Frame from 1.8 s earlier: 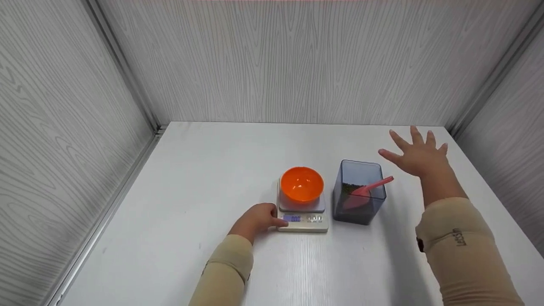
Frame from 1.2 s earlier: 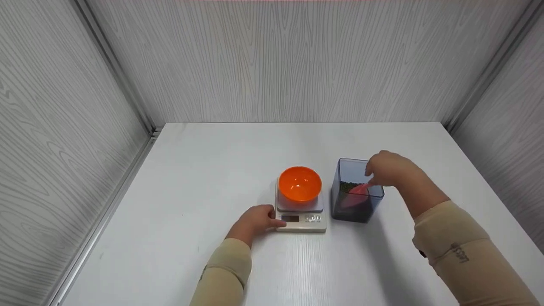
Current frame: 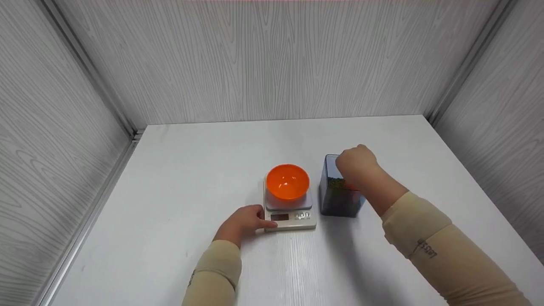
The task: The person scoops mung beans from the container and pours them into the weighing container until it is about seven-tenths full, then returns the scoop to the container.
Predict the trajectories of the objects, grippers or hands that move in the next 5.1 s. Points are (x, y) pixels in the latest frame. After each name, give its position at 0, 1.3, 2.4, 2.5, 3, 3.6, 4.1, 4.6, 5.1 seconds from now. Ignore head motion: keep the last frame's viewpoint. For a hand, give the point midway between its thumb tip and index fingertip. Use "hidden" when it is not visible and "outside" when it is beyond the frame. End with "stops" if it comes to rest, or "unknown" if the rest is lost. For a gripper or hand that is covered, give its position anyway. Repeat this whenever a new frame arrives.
red plastic scoop: (350, 188) (349, 189) (339, 186) (339, 186) (343, 185) (348, 184) (351, 183) (355, 181) (355, 180)
right hand: (349, 170) (350, 179) (341, 181) (341, 182) (348, 181) (355, 178) (360, 176) (366, 176) (366, 177)

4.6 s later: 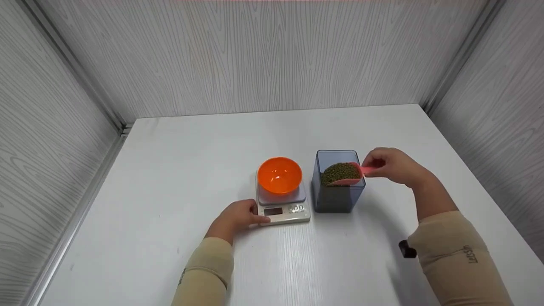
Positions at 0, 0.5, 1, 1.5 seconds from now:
red plastic scoop: (348, 173) (349, 172) (348, 171) (330, 158)
right hand: (360, 168) (360, 169) (359, 168) (342, 156)

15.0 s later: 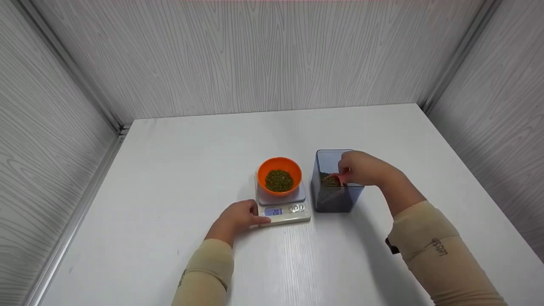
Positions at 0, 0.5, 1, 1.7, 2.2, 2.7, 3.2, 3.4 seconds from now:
red plastic scoop: (337, 179) (339, 178) (342, 177) (346, 177) (350, 176) (349, 176) (339, 162) (328, 160)
right hand: (338, 175) (345, 174) (353, 172) (359, 172) (363, 173) (362, 173) (351, 160) (341, 157)

